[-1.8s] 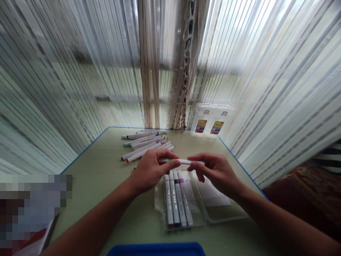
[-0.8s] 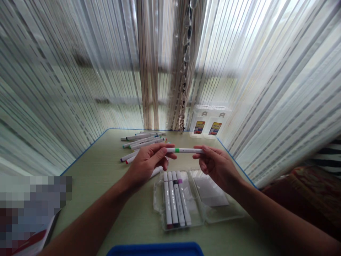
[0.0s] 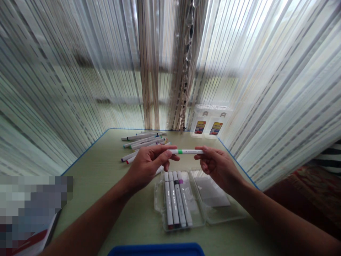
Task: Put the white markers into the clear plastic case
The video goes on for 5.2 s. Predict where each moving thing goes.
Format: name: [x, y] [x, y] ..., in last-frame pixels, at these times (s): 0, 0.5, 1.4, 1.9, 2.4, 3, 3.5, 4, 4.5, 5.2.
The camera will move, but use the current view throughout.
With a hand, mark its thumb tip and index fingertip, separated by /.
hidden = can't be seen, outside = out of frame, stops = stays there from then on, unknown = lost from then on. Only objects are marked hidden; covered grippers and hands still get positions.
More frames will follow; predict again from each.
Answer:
white marker with light green band: [186, 151] [184, 155] [189, 171] [185, 162] [183, 156] [181, 154] [182, 151] [179, 151] [176, 156] [178, 153]
left hand: [173, 153]/[178, 149] [175, 156]/[176, 155] [189, 173]/[189, 175] [181, 160]/[183, 161] [171, 149]/[175, 155] [168, 145]/[172, 153] [164, 143]/[168, 148] [165, 145]/[166, 141] [171, 150]/[167, 141] [171, 149]/[171, 149]
right hand: [202, 147]/[196, 149] [201, 151]/[193, 152] [187, 175]/[185, 171] [191, 161]/[185, 163] [198, 155]/[189, 154] [200, 153]/[191, 152] [201, 151]/[194, 152] [195, 155]/[189, 158] [187, 174]/[181, 165] [193, 161]/[186, 162]

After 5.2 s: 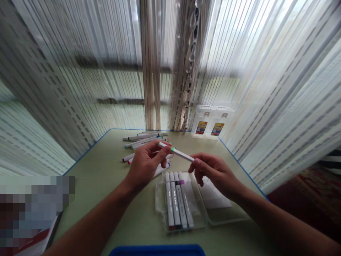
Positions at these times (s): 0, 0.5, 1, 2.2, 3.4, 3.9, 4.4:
white marker with light green band: [179, 153] [179, 157] [190, 173] [188, 175] [186, 158] [187, 165] [193, 179]
left hand: [173, 149]/[172, 149] [176, 152]/[178, 150] [190, 183]/[196, 170] [190, 188]/[197, 172] [181, 161]/[182, 160] [181, 168]/[185, 165] [188, 178]/[193, 173]
right hand: [194, 161]/[187, 163] [188, 172]/[184, 171] [186, 179]/[184, 174] [186, 177]/[184, 173] [198, 159]/[195, 155] [196, 175]/[191, 164] [197, 190]/[192, 174]

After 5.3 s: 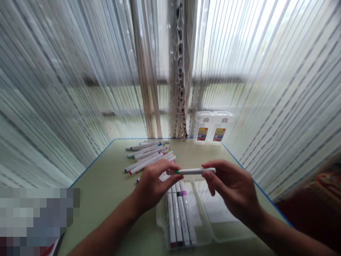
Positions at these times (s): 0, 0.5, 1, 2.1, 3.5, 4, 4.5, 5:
white marker with light green band: [191, 171] [180, 179] [183, 176] [177, 176] [192, 183] [191, 200] [195, 204] [197, 205]
left hand: [182, 176]/[183, 173] [181, 184]/[184, 173] [187, 185]/[190, 177] [181, 163]/[175, 145] [200, 180]/[187, 155] [180, 167]/[181, 168] [204, 246]/[197, 232] [203, 239]/[194, 236]
right hand: [203, 174]/[201, 168] [187, 184]/[185, 180] [186, 186]/[185, 182] [195, 164]/[190, 162] [192, 161]/[190, 152] [184, 182]/[187, 173] [184, 188]/[186, 181] [185, 191]/[185, 181]

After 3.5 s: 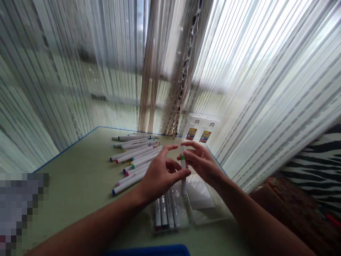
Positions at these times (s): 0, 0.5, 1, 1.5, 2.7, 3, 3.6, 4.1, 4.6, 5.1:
white marker with light green band: [184, 171] [180, 188] [182, 192] [183, 194] [179, 201] stops
white marker with green band: [126, 139] [126, 139] [126, 139] [126, 139] [126, 139] [126, 139] [130, 137] [135, 136] [144, 134] [178, 150]
left hand: [190, 169]/[179, 148] [170, 160]/[171, 161] [188, 229]/[181, 218] [185, 225]/[178, 222] [182, 185]/[176, 183] [146, 145]/[148, 144] [121, 140]/[121, 136] unknown
right hand: [185, 153]/[182, 146] [174, 172]/[176, 166] [172, 179]/[174, 174] [172, 182]/[172, 175] [174, 169]/[176, 172] [176, 162]/[177, 168] [175, 164]/[174, 169] [176, 165]/[174, 169] [181, 152]/[176, 151] [184, 152]/[181, 150]

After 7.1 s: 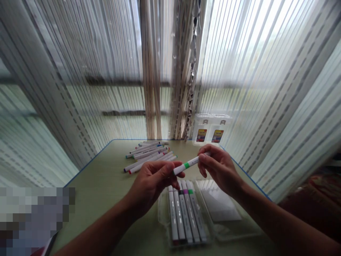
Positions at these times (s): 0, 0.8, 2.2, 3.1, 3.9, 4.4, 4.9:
white marker with green band: [192, 162] [192, 161] [188, 166] [186, 173] [183, 167] [180, 163] [178, 163]
left hand: [176, 166]/[183, 166] [176, 164]/[179, 162] [179, 169]/[179, 166] [185, 177]/[184, 174] [175, 164]/[178, 166] [168, 159]/[171, 163] [168, 159]/[170, 163]
right hand: [200, 156]/[201, 157] [199, 157]/[201, 159] [193, 164]/[190, 165] [185, 180]/[184, 175] [192, 167]/[186, 166] [199, 162]/[190, 158] [195, 165]/[188, 159]

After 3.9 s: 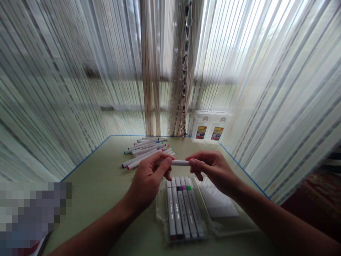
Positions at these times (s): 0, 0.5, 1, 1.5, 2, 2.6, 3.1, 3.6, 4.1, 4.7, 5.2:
white marker with green band: [181, 163] [179, 159] [177, 159] [181, 152] [183, 152] [183, 158] [185, 165] [186, 169] [181, 161] [176, 156] [183, 152]
left hand: [173, 159]/[176, 162] [167, 155]/[169, 159] [166, 154]/[169, 159] [164, 154]/[171, 152] [167, 158]/[174, 151] [174, 161]/[177, 158] [181, 171]/[180, 167] [182, 174]/[183, 169] [172, 159]/[172, 160] [165, 154]/[165, 155] [166, 154]/[171, 150]
right hand: [190, 163]/[184, 162] [198, 158]/[189, 154] [193, 161]/[187, 155] [198, 148]/[193, 149] [200, 146]/[195, 148] [198, 151]/[195, 154] [187, 168]/[184, 165] [182, 175]/[182, 171] [187, 163]/[182, 161] [195, 154]/[187, 152] [202, 144]/[195, 148]

